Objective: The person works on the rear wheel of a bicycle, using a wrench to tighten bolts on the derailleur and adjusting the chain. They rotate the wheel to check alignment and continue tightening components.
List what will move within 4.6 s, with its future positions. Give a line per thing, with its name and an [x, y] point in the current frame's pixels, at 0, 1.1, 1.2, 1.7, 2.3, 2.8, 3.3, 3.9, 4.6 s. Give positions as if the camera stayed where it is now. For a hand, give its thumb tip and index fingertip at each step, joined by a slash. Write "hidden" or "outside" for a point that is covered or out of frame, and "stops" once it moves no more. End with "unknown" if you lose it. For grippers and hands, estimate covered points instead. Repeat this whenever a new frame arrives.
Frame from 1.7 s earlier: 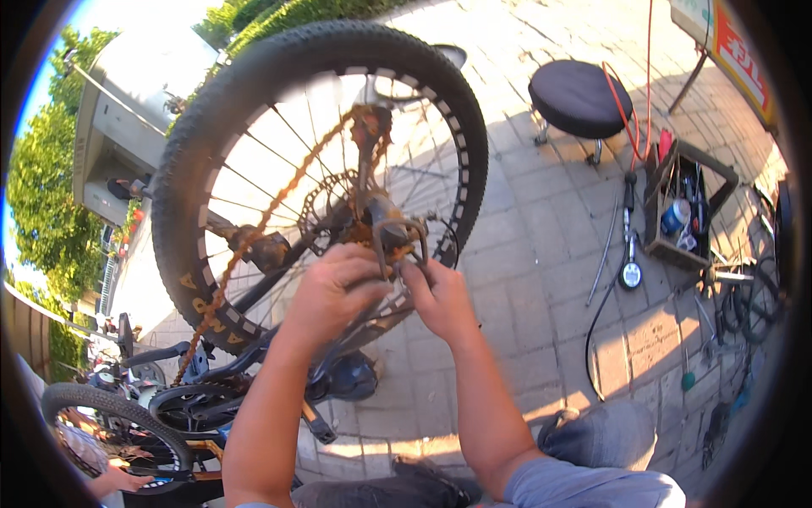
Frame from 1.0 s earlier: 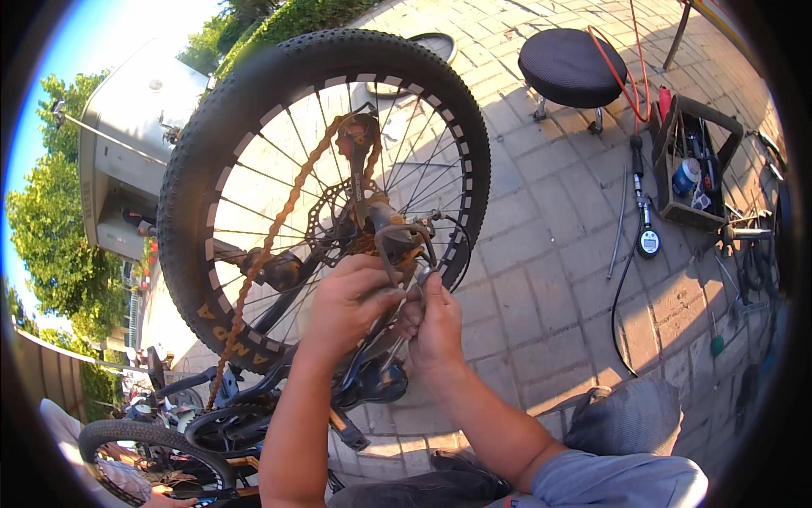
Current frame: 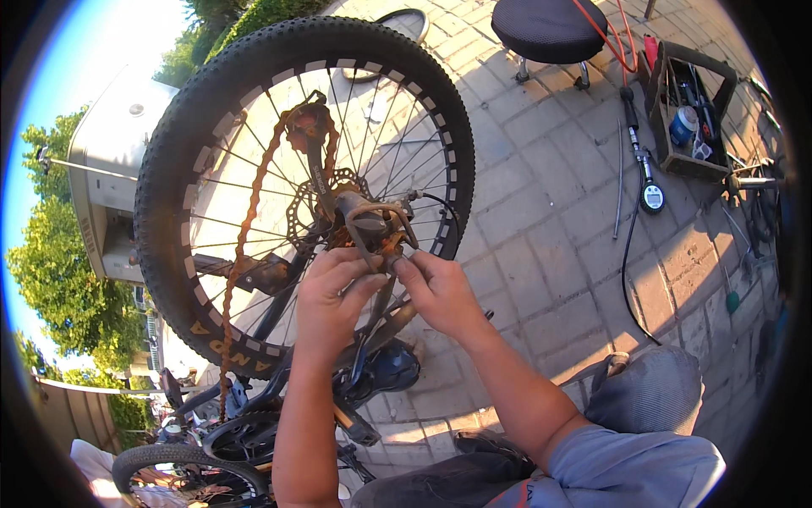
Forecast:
double-ended metal ring wrench: [439, 287] [440, 273] [434, 288] [440, 282] [429, 298] [380, 318] [449, 265] [424, 305] [400, 316]
left hand: [377, 284]/[376, 266] [371, 271]/[375, 258] [370, 270]/[374, 258] [365, 271]/[364, 258] stops
right hand: [402, 256]/[409, 276] [391, 255]/[400, 265] [395, 251]/[394, 272] [392, 257]/[403, 274] [395, 262]/[398, 287] [395, 257]/[380, 288] [394, 254]/[406, 262] [404, 258]/[397, 280] [400, 257]/[387, 295]

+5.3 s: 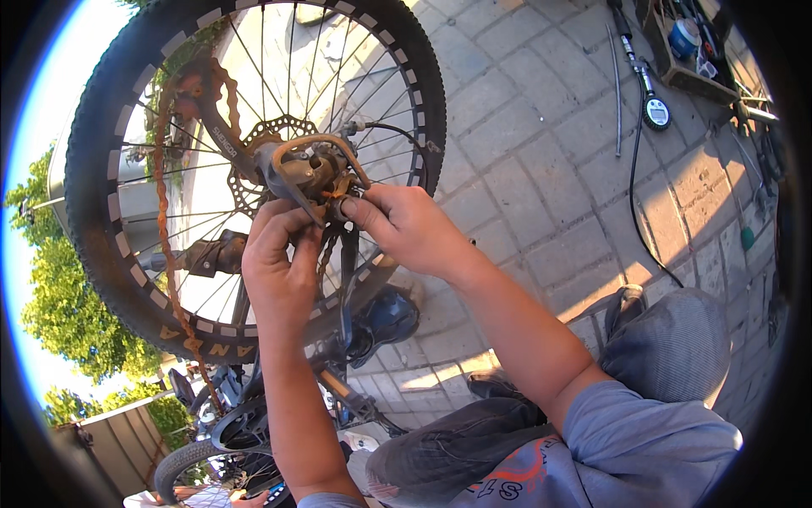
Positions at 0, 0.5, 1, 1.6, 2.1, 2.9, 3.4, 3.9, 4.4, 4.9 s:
double-ended metal ring wrench: [409, 226] [389, 263] [416, 200] [369, 278] [411, 212] [406, 234] [345, 285] [416, 212] [344, 284] [417, 203]
left hand: [311, 228]/[311, 218] [312, 228]/[313, 217] [311, 228]/[311, 215] [303, 231]/[309, 218] [328, 230]/[309, 215] [300, 244]/[310, 207] [301, 241]/[307, 212] [297, 240]/[306, 213] stops
right hand: [346, 206]/[365, 218] [358, 204]/[357, 241] [350, 203]/[364, 202] [355, 206]/[351, 247] [348, 202]/[365, 207] [356, 211]/[370, 226] [355, 203]/[335, 241] [352, 207]/[372, 213] [354, 208]/[335, 249] [354, 205]/[366, 204]

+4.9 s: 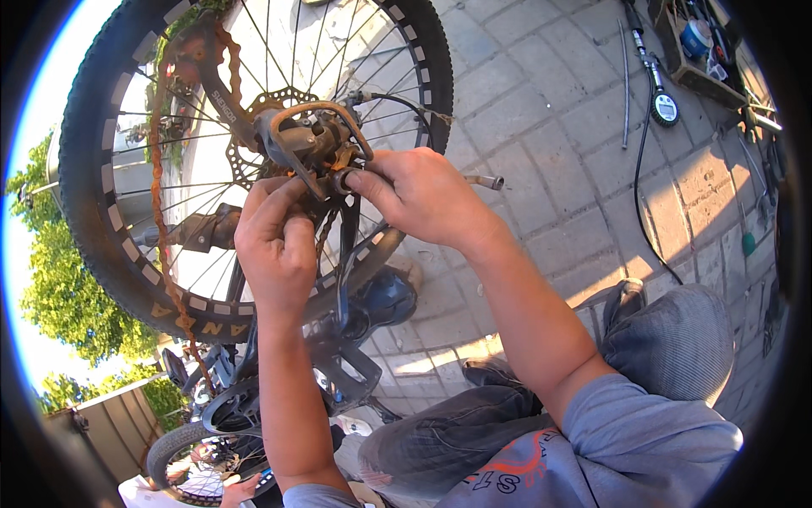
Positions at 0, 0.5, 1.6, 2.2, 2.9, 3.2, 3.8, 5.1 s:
double-ended metal ring wrench: [421, 180] [415, 182] [418, 179] [401, 198] [402, 222] [411, 209] [377, 250] [387, 251]
left hand: [291, 215]/[306, 184] [292, 216]/[307, 185] [328, 202]/[315, 191] [307, 207]/[309, 189] [293, 212]/[305, 186] [286, 271]/[289, 241] [368, 381]/[368, 369] [276, 321]/[257, 300]
right hand: [356, 179]/[368, 180] [349, 175]/[368, 182] [368, 190]/[376, 178] [419, 211]/[424, 226] [379, 190]/[386, 218] [376, 183]/[391, 205] [369, 195]/[359, 230] [378, 195]/[371, 239]

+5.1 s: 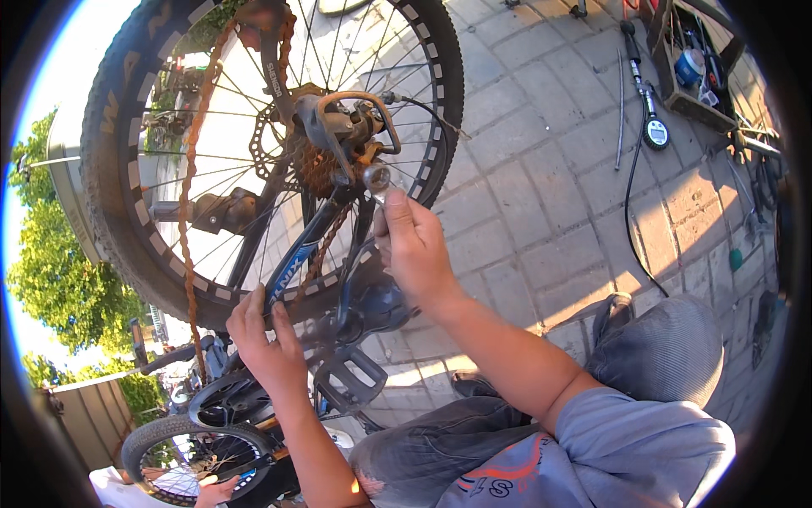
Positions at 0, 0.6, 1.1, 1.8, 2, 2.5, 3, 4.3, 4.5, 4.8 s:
double-ended metal ring wrench: [396, 244] [348, 265] [429, 200] [412, 235] [426, 197] [356, 259] [415, 212] [379, 268] [370, 274] [425, 211]
left hand: [275, 310]/[259, 287] [276, 303]/[263, 286] [275, 302]/[261, 287] [288, 313]/[271, 291] [490, 365]/[516, 333] [316, 298]/[297, 273] [294, 267]/[277, 273] stops
right hand: [393, 189]/[380, 232] [393, 186]/[358, 225] [384, 178]/[396, 196] [396, 185]/[393, 221] [403, 162]/[418, 197] [394, 177]/[366, 218] [385, 177]/[392, 214] [389, 181]/[370, 227] [392, 188]/[373, 237] [390, 174]/[398, 210]

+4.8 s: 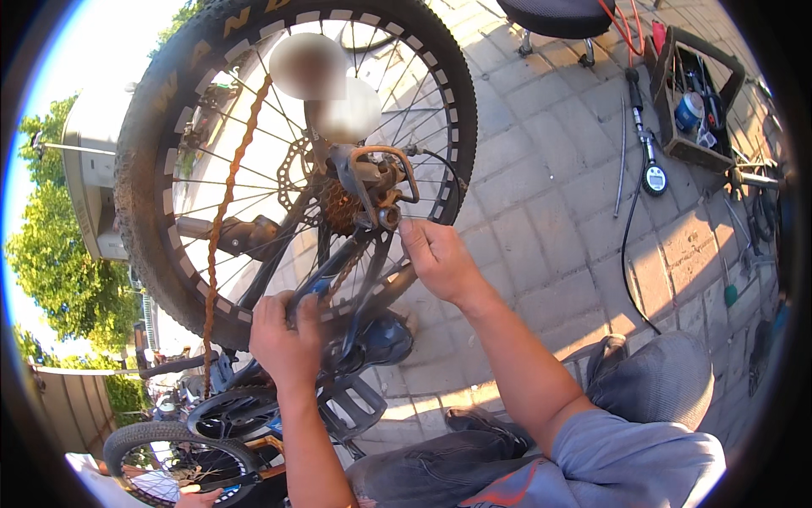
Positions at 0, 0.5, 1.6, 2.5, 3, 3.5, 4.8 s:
double-ended metal ring wrench: [434, 254] [400, 287] [426, 261] [441, 244] [425, 268] [433, 259] [420, 270]
right hand: [405, 219]/[409, 252] [403, 236]/[395, 271] [405, 228]/[406, 257] [405, 219]/[416, 243] [400, 227]/[398, 256] [403, 228]/[408, 252] [401, 225]/[399, 258]

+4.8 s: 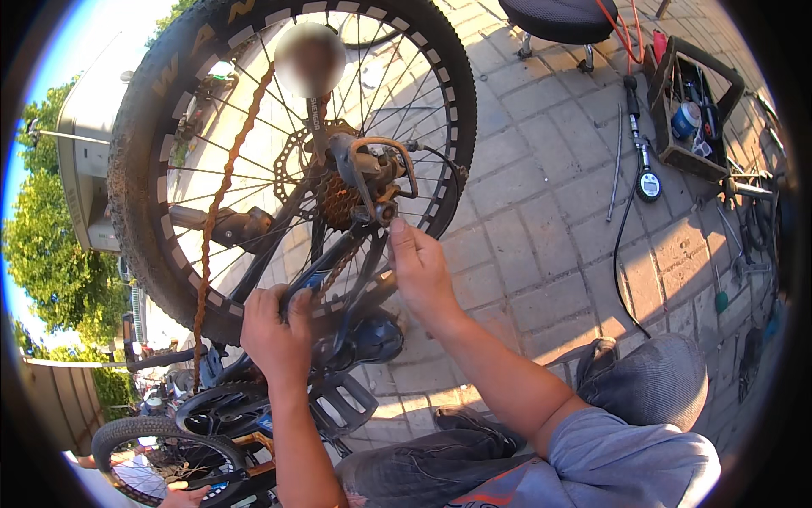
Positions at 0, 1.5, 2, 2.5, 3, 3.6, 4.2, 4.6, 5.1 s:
double-ended metal ring wrench: [414, 267] [402, 54] [405, 30] [446, 114] [467, 299] [441, 220] [388, 172] [391, 173] [367, 173]
left hand: [305, 294]/[288, 294] [312, 290]/[295, 291] [312, 288]/[294, 289] [318, 283]/[302, 286] [447, 253]/[481, 268] [435, 230]/[437, 225] [357, 243]/[357, 241] [319, 205]/[312, 180] [316, 131]/[331, 122]
right hand: [396, 220]/[393, 254] outside outside outside/[466, 85] [530, 346]/[508, 307] [451, 231]/[456, 243] [420, 198]/[450, 210] [420, 209]/[443, 221] [395, 210]/[407, 212]

